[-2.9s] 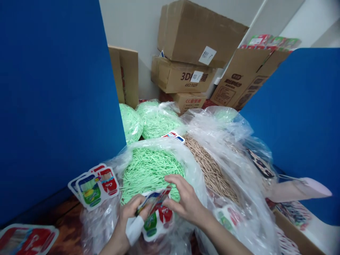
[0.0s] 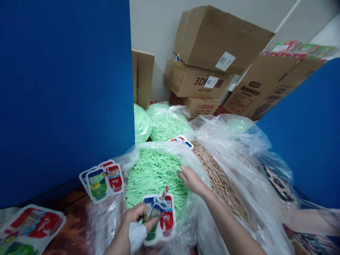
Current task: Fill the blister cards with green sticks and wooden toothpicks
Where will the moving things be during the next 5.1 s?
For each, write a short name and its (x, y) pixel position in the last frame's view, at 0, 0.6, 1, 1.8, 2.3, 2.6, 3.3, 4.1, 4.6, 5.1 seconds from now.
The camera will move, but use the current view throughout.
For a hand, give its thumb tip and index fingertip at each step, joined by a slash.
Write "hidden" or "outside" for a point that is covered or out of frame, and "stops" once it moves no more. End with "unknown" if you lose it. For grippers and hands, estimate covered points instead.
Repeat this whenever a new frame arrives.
green and red soda-print pouch: (158, 204) (160, 194) (164, 192) (166, 185) (163, 190) (167, 186) (156, 192) (105, 188) (105, 184) (105, 184)
bunch of green sticks: (181, 172) (197, 166) (191, 173) hidden hidden hidden hidden hidden hidden hidden
left hand: (155, 216)/(143, 223) (159, 205)/(150, 214) (159, 203)/(157, 211) (161, 198)/(163, 203) (160, 196)/(160, 205) (158, 196)/(155, 189) (155, 197)/(152, 186) (101, 187)/(98, 184) (102, 187)/(84, 177) unknown
right hand: (179, 172)/(179, 176) (197, 162)/(190, 161) (189, 172)/(181, 171) (176, 185)/(177, 164) (176, 178)/(173, 164) (174, 181)/(177, 181) (171, 178)/(169, 180) (169, 205)/(168, 195) (172, 191)/(171, 194) (162, 208)/(161, 209)

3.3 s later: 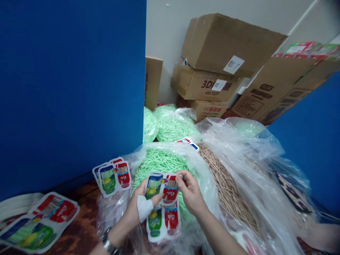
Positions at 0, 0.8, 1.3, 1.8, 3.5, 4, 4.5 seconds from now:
green and red soda-print pouch: (162, 189) (114, 182) (115, 178) stops
green and red soda-print pouch: (164, 220) (164, 220) (165, 209) (164, 213) hidden (169, 209) (171, 203)
left hand: (161, 193)/(158, 183) (111, 182)/(108, 179) (112, 181)/(97, 171) unknown
right hand: (177, 177)/(175, 178) (174, 204)/(173, 195) (177, 191)/(176, 194) (168, 203)/(166, 205) (238, 204)/(243, 204) (242, 203)/(239, 204) (237, 198)/(239, 207)

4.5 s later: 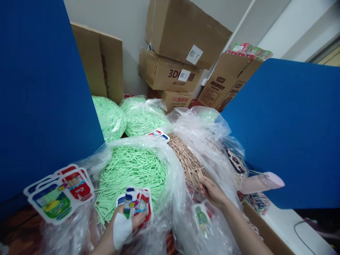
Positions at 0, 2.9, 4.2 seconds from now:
green and red soda-print pouch: (136, 203) (167, 179) hidden
bunch of wooden toothpicks: (201, 181) (203, 174) (193, 168)
left hand: (148, 212)/(144, 208) (178, 186)/(172, 186) unknown
right hand: (199, 177)/(201, 184) (200, 170)/(197, 174) (194, 165)/(189, 166)

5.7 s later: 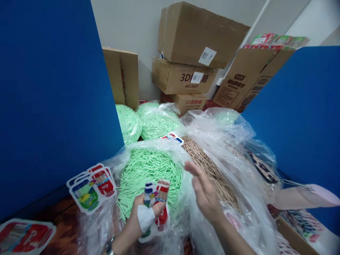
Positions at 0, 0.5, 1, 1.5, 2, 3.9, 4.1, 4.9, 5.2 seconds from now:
green and red soda-print pouch: (156, 197) (162, 200) (159, 198) (161, 201) (163, 204) (160, 214) (161, 215) (164, 219) (166, 219)
left hand: (164, 203)/(158, 206) (164, 206)/(162, 207) (164, 205)/(159, 207) (163, 208)/(157, 212) (164, 212)/(158, 215) (158, 228)/(145, 228) unknown
right hand: (193, 178)/(187, 164) (212, 181)/(211, 183) (216, 178)/(213, 180) (198, 189)/(193, 191) (174, 191)/(166, 185) (184, 179)/(175, 169) (180, 178)/(172, 169) (177, 170)/(172, 165) (168, 170)/(166, 161)

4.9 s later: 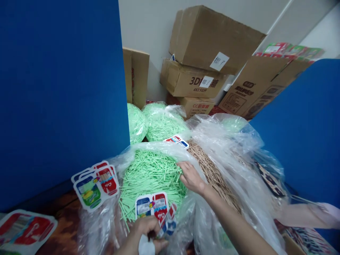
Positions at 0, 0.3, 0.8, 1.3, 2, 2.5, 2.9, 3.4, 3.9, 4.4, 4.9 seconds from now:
green and red soda-print pouch: (167, 224) (170, 224) (165, 217) (160, 205) (159, 199) (161, 188) (160, 185) (161, 184) (158, 188) (144, 202) (100, 187)
bunch of green sticks: hidden hidden hidden (180, 167) (187, 163) (194, 165) (172, 180) hidden hidden hidden hidden
left hand: (163, 240)/(156, 243) (163, 240)/(154, 244) (161, 233)/(153, 236) (157, 218)/(147, 222) (156, 209)/(145, 215) (156, 200)/(152, 207) (159, 195)/(155, 204) (162, 192)/(156, 200) (156, 191)/(152, 189) (139, 204)/(139, 201) (95, 189)/(86, 182)
right hand: (182, 174)/(176, 168) (173, 173)/(171, 163) (176, 172)/(177, 176) (179, 167)/(177, 171) (186, 160)/(182, 160) (190, 165)/(183, 164) (169, 182)/(162, 178) (174, 179)/(170, 162) (167, 179)/(169, 180) (158, 191)/(156, 184) (165, 201)/(166, 194)

